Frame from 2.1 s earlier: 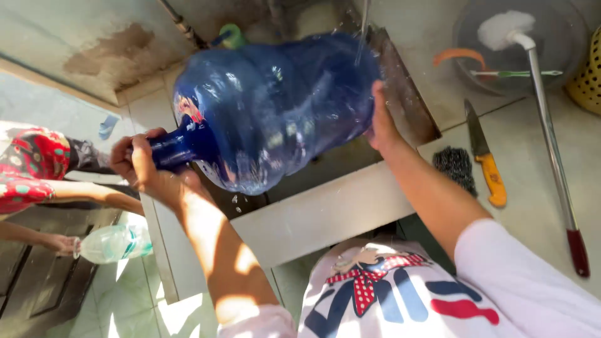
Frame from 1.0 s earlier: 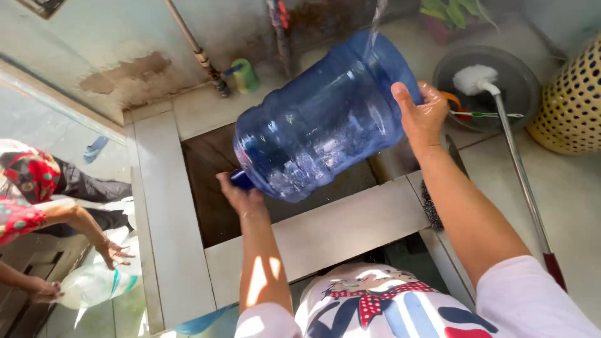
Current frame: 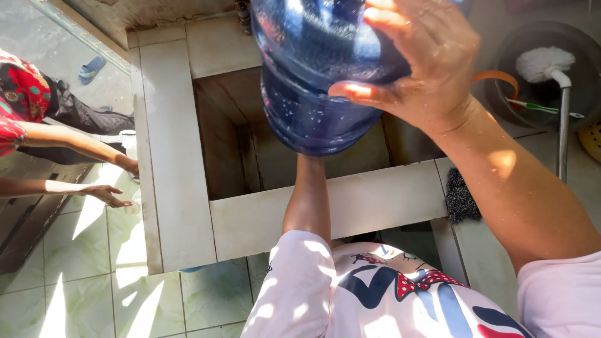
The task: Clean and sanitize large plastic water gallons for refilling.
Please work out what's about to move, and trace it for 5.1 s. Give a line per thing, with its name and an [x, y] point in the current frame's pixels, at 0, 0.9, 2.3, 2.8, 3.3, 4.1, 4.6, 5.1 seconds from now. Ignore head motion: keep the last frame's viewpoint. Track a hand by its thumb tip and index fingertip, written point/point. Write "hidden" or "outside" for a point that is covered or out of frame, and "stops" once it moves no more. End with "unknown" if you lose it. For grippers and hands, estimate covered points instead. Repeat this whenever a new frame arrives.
large blue plastic water jug: [333, 66] [344, 65] [376, 139] [375, 137] [375, 136] [376, 137] [328, 123] [301, 107]
left hand: [288, 129]/[301, 128] [263, 109]/[283, 96] [400, 127]/[389, 110] [398, 127]/[387, 108] [399, 128]/[389, 108] [402, 128]/[391, 112] [262, 129]/[232, 110] [129, 173]/[150, 154]
right hand: [347, 93]/[379, 24] [377, 91]/[419, 12] [395, 141]/[396, 147] [395, 140]/[399, 148] [397, 140]/[403, 150] [392, 145]/[404, 152] [412, 117]/[418, 116] [432, 69]/[432, 63]

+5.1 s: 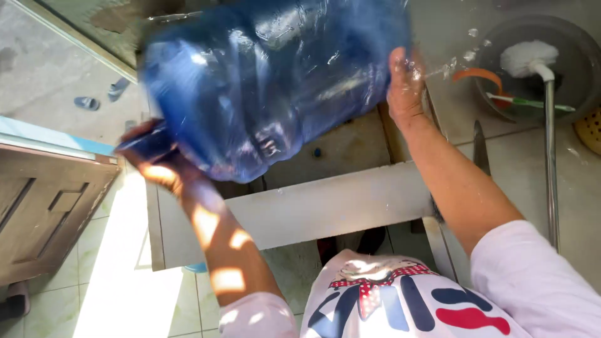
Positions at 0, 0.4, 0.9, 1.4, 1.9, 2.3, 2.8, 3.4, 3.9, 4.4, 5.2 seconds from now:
large blue plastic water jug: [272, 84] [342, 92] [360, 109] [360, 113] [346, 131] [321, 140] [336, 107] [330, 113] [340, 114] [338, 116] [320, 118]
left hand: [121, 145]/[140, 131] [245, 131]/[262, 133] [341, 127]/[322, 146] [340, 132]/[324, 143] [338, 137]/[327, 146] [317, 117]/[303, 107] [308, 117]/[298, 101] [304, 120]/[297, 105] [298, 118]/[287, 106] [308, 115]/[291, 101] [310, 120]/[281, 104]
right hand: [398, 41]/[407, 38] [409, 58]/[444, 56] [360, 111]/[385, 74] [353, 117]/[380, 83] [336, 135]/[351, 102] [334, 145]/[340, 131] [313, 138]/[321, 104] [298, 151]/[305, 112] [308, 144]/[324, 105] [305, 155]/[315, 112] [307, 160]/[313, 114]

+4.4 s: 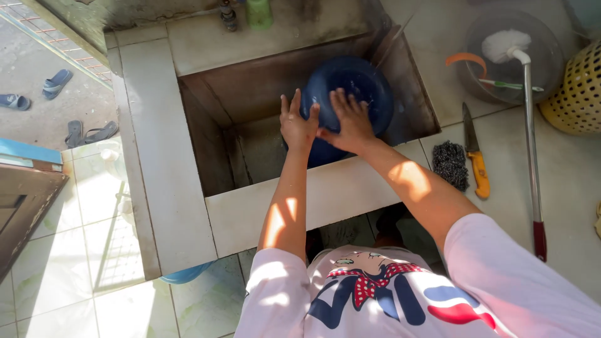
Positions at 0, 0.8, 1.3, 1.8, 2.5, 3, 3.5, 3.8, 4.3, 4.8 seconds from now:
large blue plastic water jug: [346, 103] [327, 105] [333, 110] [334, 110] [313, 71] [310, 79] [322, 84] [321, 81] [334, 83] [425, 163]
left hand: [312, 103]/[293, 90] [315, 108]/[284, 92] [326, 108]/[296, 92] [295, 111]/[281, 100] [239, 76]/[247, 76] [224, 71]/[230, 67] [220, 61]/[195, 57] [217, 67]/[200, 43] [238, 73]/[205, 48] [330, 216]/[332, 144]
right hand: [315, 143]/[323, 99] [316, 148]/[321, 101] [321, 154]/[325, 106] [369, 106]/[386, 100] [390, 18]/[363, 19] outside/[360, 10] outside outside/[378, 2] [468, 37]/[403, 19] [563, 177]/[466, 123]

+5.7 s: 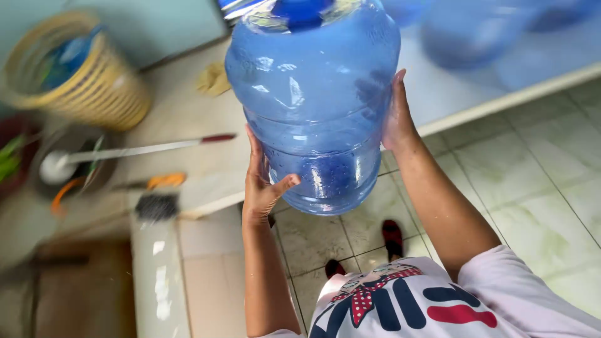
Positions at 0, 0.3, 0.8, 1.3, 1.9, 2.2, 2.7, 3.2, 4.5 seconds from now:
large blue plastic water jug: [315, 103] [437, 104] [571, 95] outside outside outside outside outside outside
left hand: [302, 182]/[247, 123] [445, 169]/[404, 99] outside/[591, 42] outside outside outside outside outside outside
right hand: [405, 75]/[368, 69] [589, 117]/[535, 93] outside outside outside outside outside outside outside

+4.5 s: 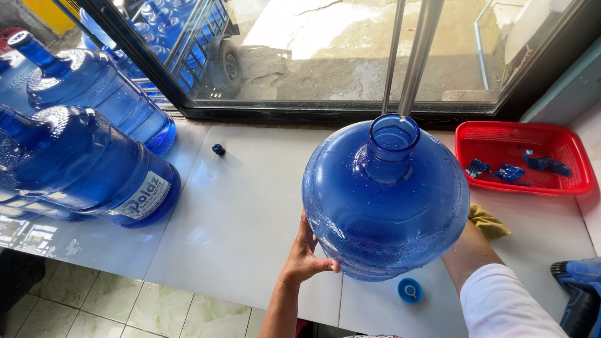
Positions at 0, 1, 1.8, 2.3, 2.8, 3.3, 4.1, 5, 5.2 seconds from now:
large blue plastic water jug: [385, 199] [385, 195] [397, 197] [397, 197] hidden hidden hidden hidden hidden
left hand: [338, 273]/[313, 199] [335, 280]/[312, 206] [321, 304]/[297, 268] outside outside outside outside outside outside
right hand: [416, 146]/[420, 132] [417, 156]/[423, 146] [374, 297]/[384, 284] outside outside outside outside outside outside

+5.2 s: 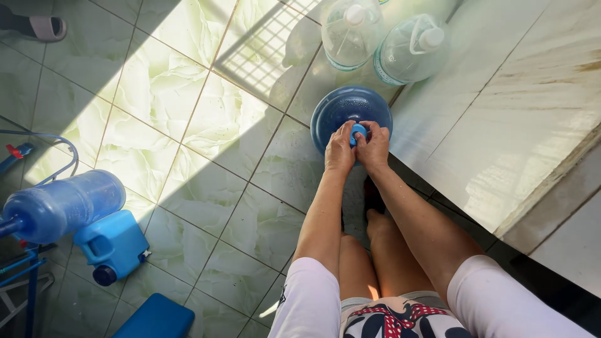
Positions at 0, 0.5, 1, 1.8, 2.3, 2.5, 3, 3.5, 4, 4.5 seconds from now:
large blue plastic water jug: [351, 120] [350, 113] hidden outside outside outside outside outside outside outside
small blue jug cap: [358, 132] [361, 117] hidden outside outside outside outside outside stops
left hand: [356, 145]/[352, 120] [424, 202]/[422, 156] unknown
right hand: [357, 134]/[362, 123] [407, 174]/[425, 149] unknown

